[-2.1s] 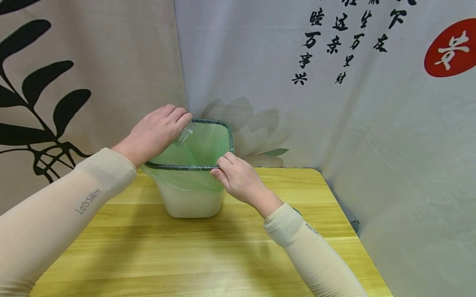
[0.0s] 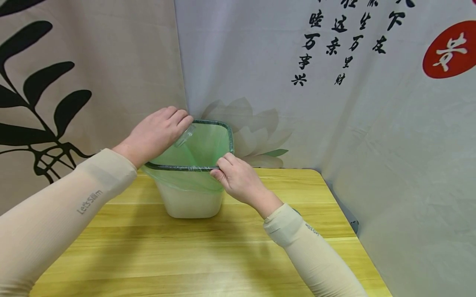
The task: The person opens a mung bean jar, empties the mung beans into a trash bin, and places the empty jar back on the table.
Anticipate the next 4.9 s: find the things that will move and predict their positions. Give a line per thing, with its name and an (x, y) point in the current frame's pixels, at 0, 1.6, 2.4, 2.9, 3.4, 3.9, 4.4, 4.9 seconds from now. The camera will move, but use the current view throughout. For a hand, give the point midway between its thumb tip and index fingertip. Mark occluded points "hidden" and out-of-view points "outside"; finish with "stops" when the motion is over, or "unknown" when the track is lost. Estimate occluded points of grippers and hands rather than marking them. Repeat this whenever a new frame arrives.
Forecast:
left hand: (178, 121) (179, 125) (180, 132) (182, 130) (174, 127) (174, 133) stops

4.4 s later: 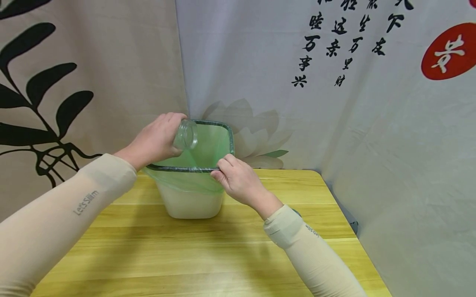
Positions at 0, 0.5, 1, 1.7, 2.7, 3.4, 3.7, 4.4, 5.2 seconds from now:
clear ribbed jar: (181, 135) (179, 131) (177, 128) (176, 125) (171, 126) (170, 127) (167, 130) (165, 137) (153, 169)
left hand: (178, 136) (179, 132) (179, 134) (180, 127) (178, 127) (176, 128) (175, 130) (173, 139) (163, 169)
right hand: (213, 175) (213, 175) (213, 175) (213, 175) (211, 172) (210, 161) (219, 158) (233, 160) (263, 172)

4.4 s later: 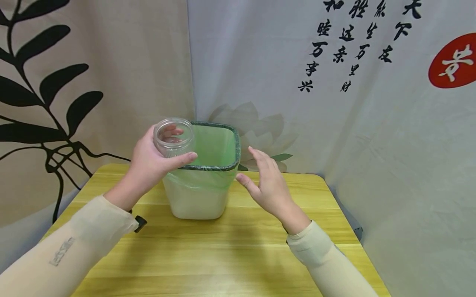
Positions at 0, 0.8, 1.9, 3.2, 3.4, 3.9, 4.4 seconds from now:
clear ribbed jar: (174, 139) (162, 170) (173, 198) (189, 219) (191, 221) (199, 228) (200, 229)
left hand: (182, 140) (171, 169) (179, 195) (194, 218) (198, 221) (203, 228) (203, 229)
right hand: (239, 162) (269, 175) (281, 195) (278, 213) (276, 215) (270, 220) (265, 222)

